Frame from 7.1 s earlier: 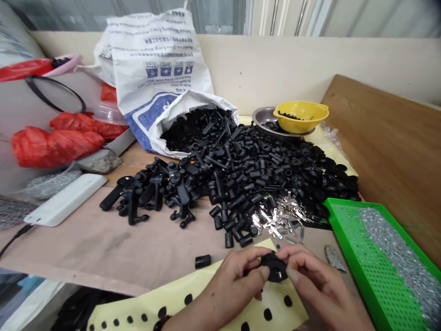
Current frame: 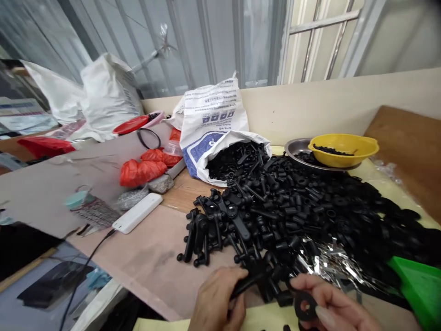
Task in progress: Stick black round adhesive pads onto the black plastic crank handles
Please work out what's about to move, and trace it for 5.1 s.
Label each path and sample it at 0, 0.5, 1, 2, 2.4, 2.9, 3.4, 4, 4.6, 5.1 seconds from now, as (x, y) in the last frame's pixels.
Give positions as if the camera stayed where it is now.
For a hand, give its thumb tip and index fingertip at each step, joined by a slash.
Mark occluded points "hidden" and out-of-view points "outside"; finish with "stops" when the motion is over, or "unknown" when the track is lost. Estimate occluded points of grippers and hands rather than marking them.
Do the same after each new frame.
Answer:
black plastic crank handle: (251, 279) (287, 317) (289, 323) (290, 326) (291, 326) outside outside outside outside hidden
yellow backing sheet with small black dots: (255, 320) (255, 320) (255, 320) (255, 320) (255, 320) (255, 320) (255, 320) (255, 320) (255, 320) outside
left hand: (236, 288)/(248, 276) outside/(295, 304) outside/(298, 312) outside/(306, 321) outside/(308, 325) outside outside (314, 328)/outside outside outside/(250, 328)

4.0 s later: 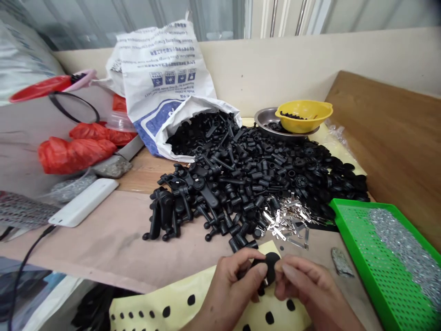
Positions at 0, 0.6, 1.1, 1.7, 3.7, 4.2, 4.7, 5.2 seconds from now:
black plastic crank handle: (260, 270) (249, 289) hidden hidden hidden hidden hidden hidden
black plastic crank handle: (207, 194) (207, 194) (207, 194) (207, 194) (207, 210) (213, 225) (253, 261) (262, 266)
black round adhesive pad: (273, 261) (273, 261) (273, 261) (273, 261) hidden hidden (289, 270) (278, 271)
yellow backing sheet with small black dots: (200, 299) (200, 299) (216, 298) (200, 301) (202, 295) stops
left hand: (268, 263)/(267, 266) (257, 278)/(254, 276) (203, 299)/(216, 278) (266, 286)/(269, 274) (206, 217)/(200, 198) (212, 214)/(201, 195) (258, 282)/(261, 260) (259, 281)/(275, 262)
right hand: (283, 265)/(276, 276) (259, 280)/(245, 273) (285, 264)/(277, 262) (281, 269)/(272, 263) unknown

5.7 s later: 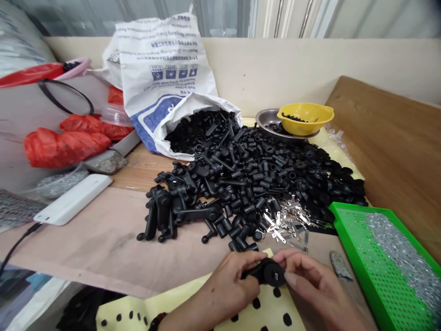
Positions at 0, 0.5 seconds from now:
left hand: (253, 287)/(273, 274) (252, 284)/(271, 264)

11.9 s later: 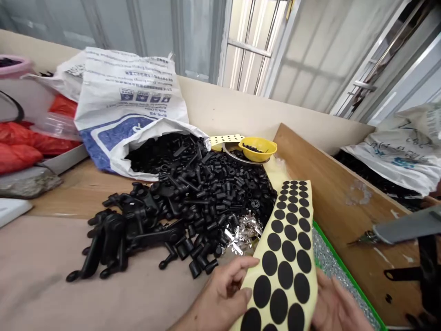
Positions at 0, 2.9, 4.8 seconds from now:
yellow sheet full of black round pads: (284, 262) (261, 239) (260, 229)
black plastic crank handle: (156, 237) (156, 237) (207, 269)
left hand: (259, 289)/(261, 264) (203, 306)/(211, 292) (205, 272)/(212, 252)
right hand: (322, 265)/(296, 257) (222, 288)/(214, 293) unknown

